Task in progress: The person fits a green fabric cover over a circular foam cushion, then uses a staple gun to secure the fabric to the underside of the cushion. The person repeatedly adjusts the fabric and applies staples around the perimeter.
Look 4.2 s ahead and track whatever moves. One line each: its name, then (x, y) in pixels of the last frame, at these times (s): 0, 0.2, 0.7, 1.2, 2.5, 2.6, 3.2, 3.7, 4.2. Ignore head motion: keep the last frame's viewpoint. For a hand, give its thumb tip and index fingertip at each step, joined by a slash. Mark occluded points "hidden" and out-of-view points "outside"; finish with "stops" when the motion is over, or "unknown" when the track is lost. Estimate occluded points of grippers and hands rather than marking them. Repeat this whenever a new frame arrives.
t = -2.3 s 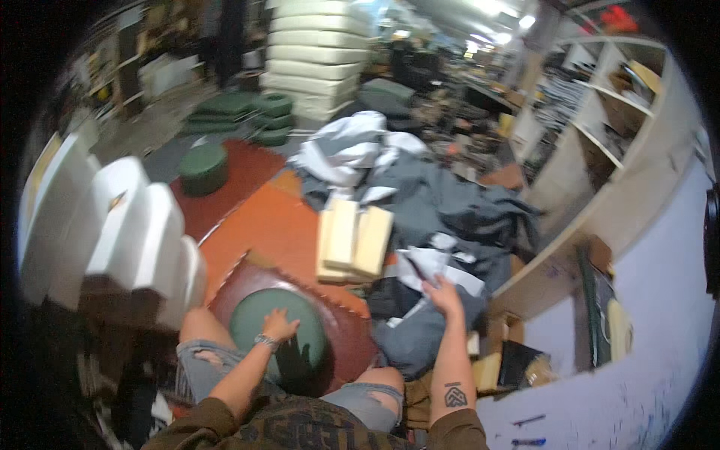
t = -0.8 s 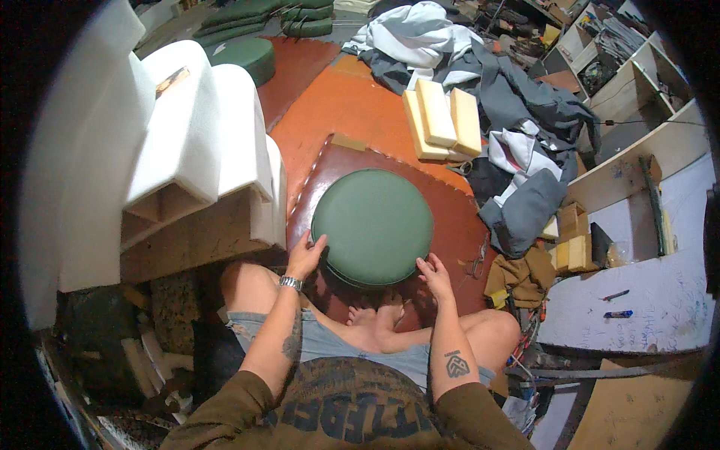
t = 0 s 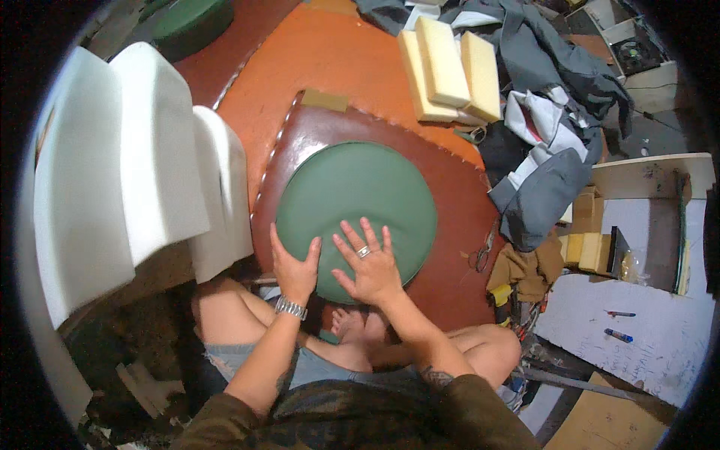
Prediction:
round foam cushion with green cover: (357, 219) (356, 220) (355, 220) (382, 191) (421, 253) (411, 268) (403, 301) (404, 288) (411, 293)
left hand: (317, 240)/(272, 225) (317, 242)/(271, 226) (312, 238)/(273, 223) (266, 191)/(286, 176) (394, 264)/(392, 202) (384, 301)/(368, 234) (367, 325)/(352, 292) (368, 298)/(355, 279) (399, 312)/(393, 306)
right hand: (335, 272)/(335, 236) (323, 276)/(330, 232) (431, 201)/(430, 201) (492, 224)/(472, 225) (464, 256)/(470, 249) (445, 286)/(452, 278) (442, 317)/(449, 310) (424, 310)/(430, 299) (413, 316)/(415, 302)

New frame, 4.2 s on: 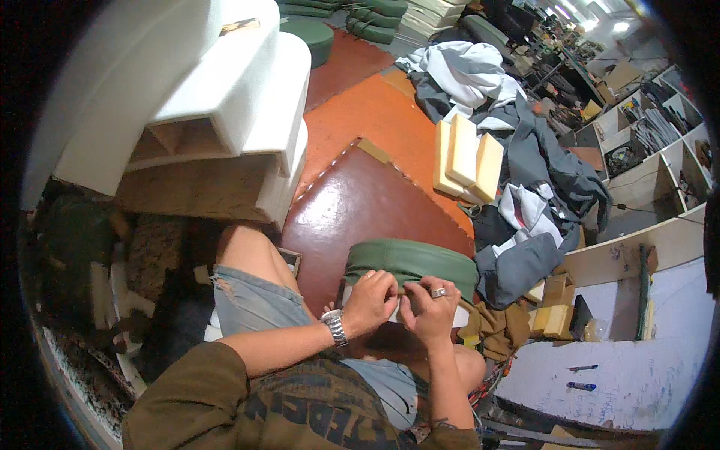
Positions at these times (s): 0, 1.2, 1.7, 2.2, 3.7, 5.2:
round foam cushion with green cover: (407, 279) (383, 242) (373, 260) (386, 237) (381, 231) (408, 211)
left hand: (393, 297)/(390, 290) (387, 236)/(371, 244) (352, 233)/(354, 214) (350, 254)/(351, 229) (350, 266)/(350, 265) (418, 207)/(414, 203)
right hand: (405, 298)/(410, 283) (388, 267)/(390, 260) (366, 284)/(369, 278) (388, 259)/(387, 254) (390, 281)/(393, 283) (414, 275)/(432, 261)

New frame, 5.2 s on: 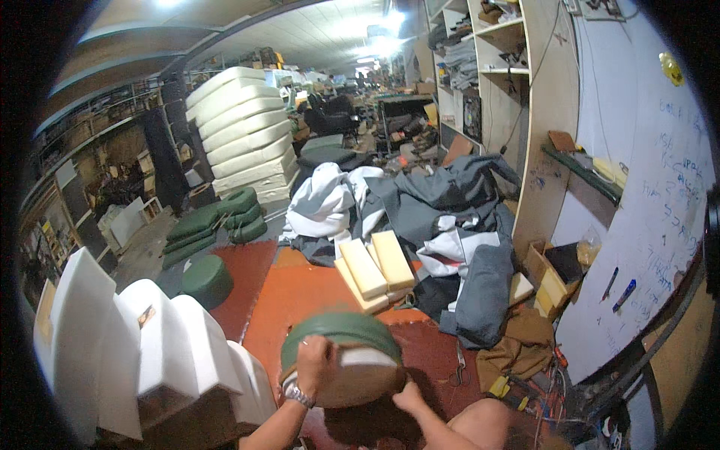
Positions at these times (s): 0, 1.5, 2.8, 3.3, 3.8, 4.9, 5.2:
round foam cushion with green cover: (341, 358) (329, 396) (339, 370) (355, 367) (361, 362) (370, 355) (340, 366)
left hand: (335, 353)/(330, 353) (327, 417)/(322, 416) (337, 401)/(335, 392) (337, 395)/(334, 396) (282, 378)/(276, 377) (325, 359)/(324, 359) (332, 363)/(328, 362)
right hand: (396, 390)/(404, 368) (348, 413)/(345, 407) (380, 399)/(382, 393) (401, 396)/(404, 392) (402, 386)/(406, 381) (414, 376)/(419, 373) (398, 393)/(402, 388)

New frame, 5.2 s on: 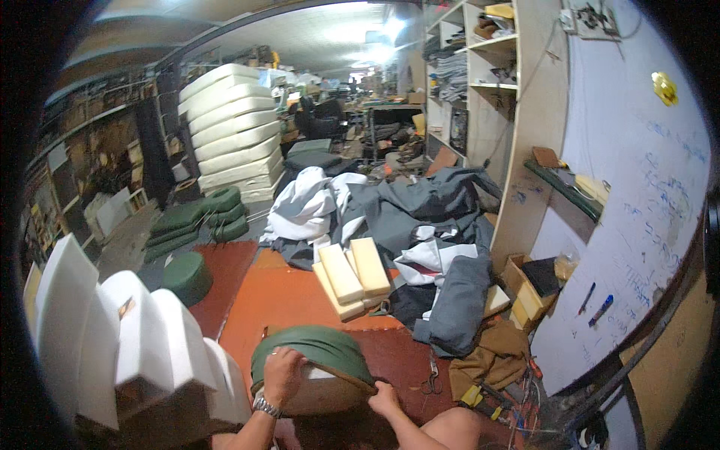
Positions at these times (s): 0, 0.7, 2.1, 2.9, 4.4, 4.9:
round foam cushion with green cover: (313, 368) (289, 386) (294, 397) (297, 399) (339, 375) (310, 368)
left hand: (304, 364)/(300, 363) (285, 396)/(277, 388) (280, 425)/(282, 429) (290, 435)/(277, 422) (324, 397)/(320, 390) (321, 368)/(316, 366)
right hand: (370, 398)/(374, 393) (320, 387)/(318, 380) (324, 419)/(314, 411) (314, 431)/(314, 415) (339, 390)/(339, 383) (343, 358)/(346, 357)

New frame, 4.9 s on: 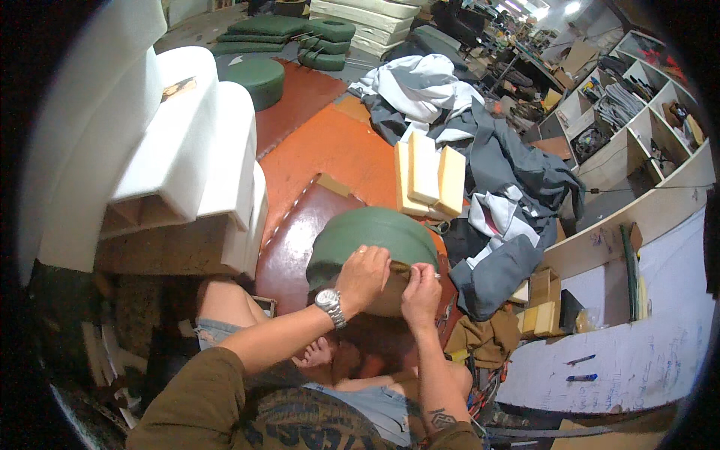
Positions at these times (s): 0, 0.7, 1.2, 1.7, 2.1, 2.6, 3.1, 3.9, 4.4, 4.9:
round foam cushion with green cover: (374, 256) (367, 273) (381, 264) (350, 268) (350, 277) (352, 277) (364, 265) (340, 290) (345, 281) (341, 283)
left hand: (388, 263)/(383, 259) (350, 301)/(349, 297) (318, 274)/(328, 254) (335, 300)/(343, 289) (342, 314)/(339, 300) (323, 308)/(332, 302) (353, 262)/(362, 251) (327, 333)/(322, 314) (334, 309)/(332, 311) (314, 321)/(314, 315)
right hand: (414, 266)/(415, 266) (378, 309)/(379, 307) (416, 315)/(423, 316) (376, 311)/(370, 289) (362, 318)/(370, 304) (371, 324)/(376, 317) (417, 314)/(428, 301) (356, 335)/(367, 327) (370, 330)/(378, 326) (359, 324)/(362, 314)

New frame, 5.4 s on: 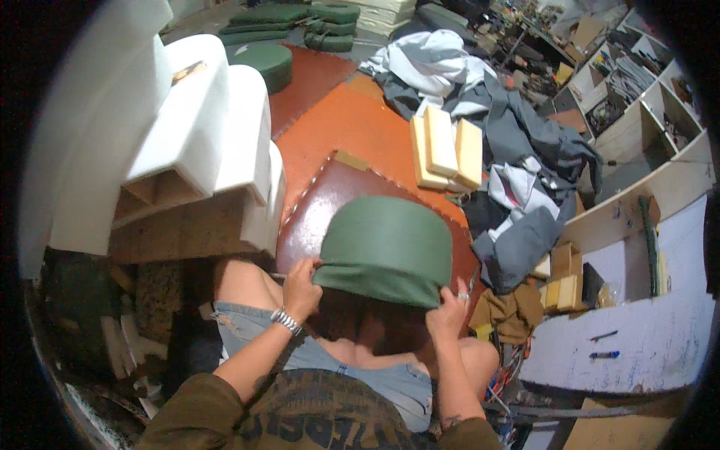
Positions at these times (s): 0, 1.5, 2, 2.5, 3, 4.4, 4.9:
round foam cushion with green cover: (385, 251) (349, 271) (379, 271) (382, 248) (370, 279) (367, 256) (355, 284)
left hand: (316, 279)/(319, 264) (302, 312)/(301, 305) (304, 294)/(312, 281) (384, 291)/(397, 280) (340, 325)/(340, 314) (353, 322)/(365, 309) (337, 365)/(343, 359)
right hand: (436, 304)/(438, 294) (364, 328)/(370, 319) (421, 329)/(427, 327) (413, 301)/(415, 272) (384, 335)/(390, 320) (391, 319)/(422, 292) (391, 349)/(397, 344)

